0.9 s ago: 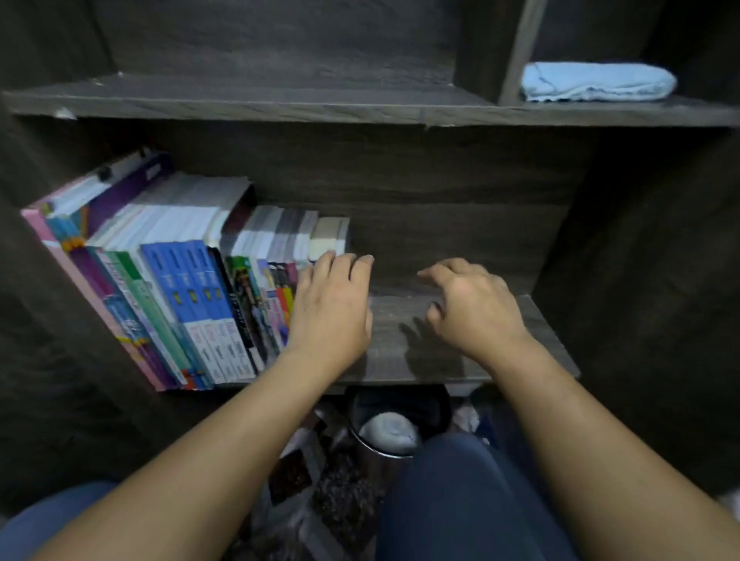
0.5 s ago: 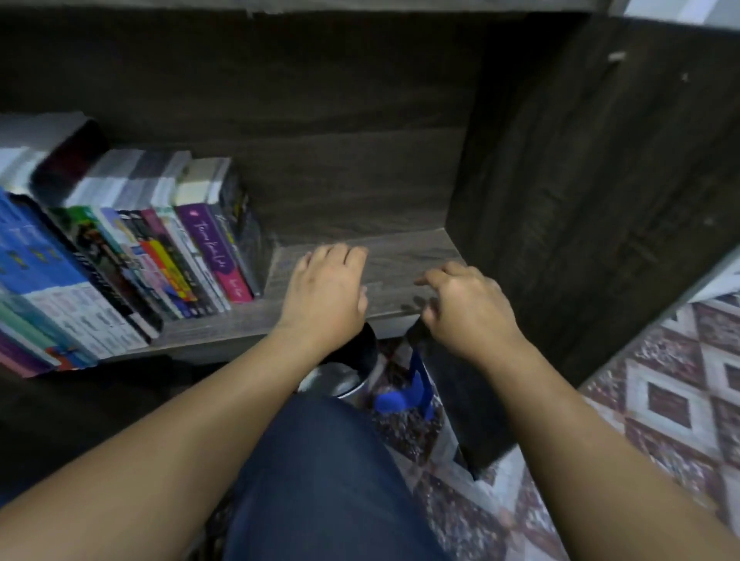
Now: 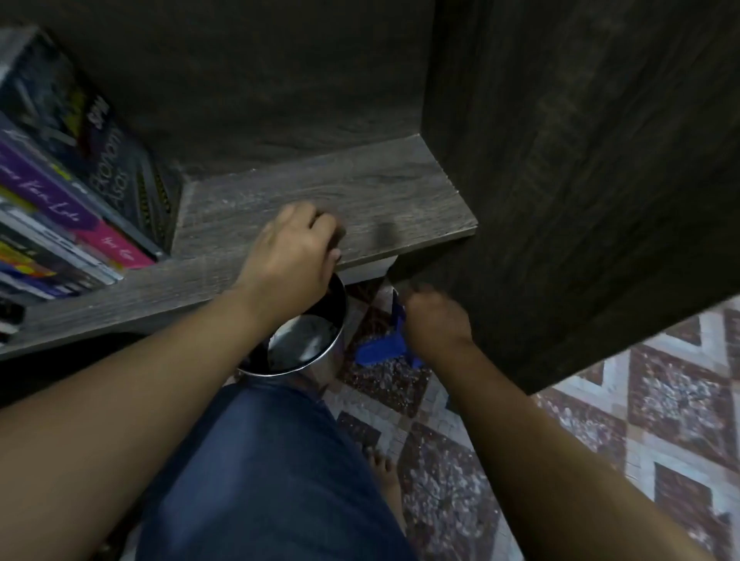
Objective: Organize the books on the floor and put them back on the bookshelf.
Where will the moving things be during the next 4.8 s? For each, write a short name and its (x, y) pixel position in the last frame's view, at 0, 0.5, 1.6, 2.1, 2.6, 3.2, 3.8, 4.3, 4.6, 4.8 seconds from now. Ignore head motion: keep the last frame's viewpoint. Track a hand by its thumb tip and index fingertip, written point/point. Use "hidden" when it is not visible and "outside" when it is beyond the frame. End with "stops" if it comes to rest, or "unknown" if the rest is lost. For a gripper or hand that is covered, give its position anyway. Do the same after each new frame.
blue metal bookend: (392, 340) (390, 335) (405, 330) (147, 188) (174, 188) (182, 191) (184, 187) (135, 195) (80, 191) (92, 210)
bunch of small paperback books: (75, 191) (75, 191) (75, 191) (75, 191) (75, 191) (92, 161) (109, 169) (91, 184) (83, 183) (44, 186)
left hand: (329, 257)/(327, 234) (338, 244)/(338, 228) (124, 186)/(63, 50) outside outside (17, 76)/outside (76, 90)/outside (44, 82)/outside (19, 62)/outside outside
right hand: (410, 315)/(406, 296) (407, 339)/(409, 331) (472, 179)/(451, 168) (173, 50)/(191, 54) (215, 121)/(217, 111) (215, 127)/(223, 108) (217, 129)/(219, 110) (137, 130)/(147, 109) (53, 146)/(76, 110) (47, 152)/(70, 103)

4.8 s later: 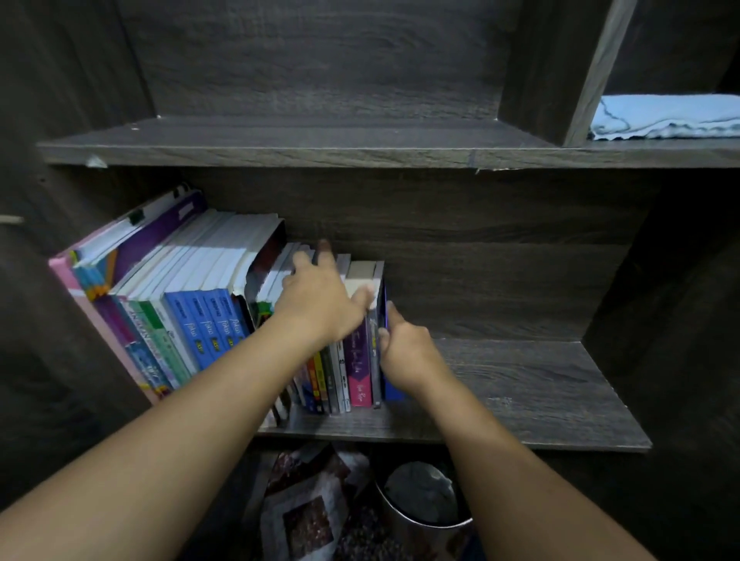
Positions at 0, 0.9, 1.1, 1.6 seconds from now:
left hand: (373, 283)/(324, 237) (318, 378)/(313, 275) (298, 355)/(298, 277) (295, 363)/(301, 280)
right hand: (380, 327)/(389, 298) (369, 378)/(386, 290) (370, 374)/(387, 292) (377, 372)/(385, 303)

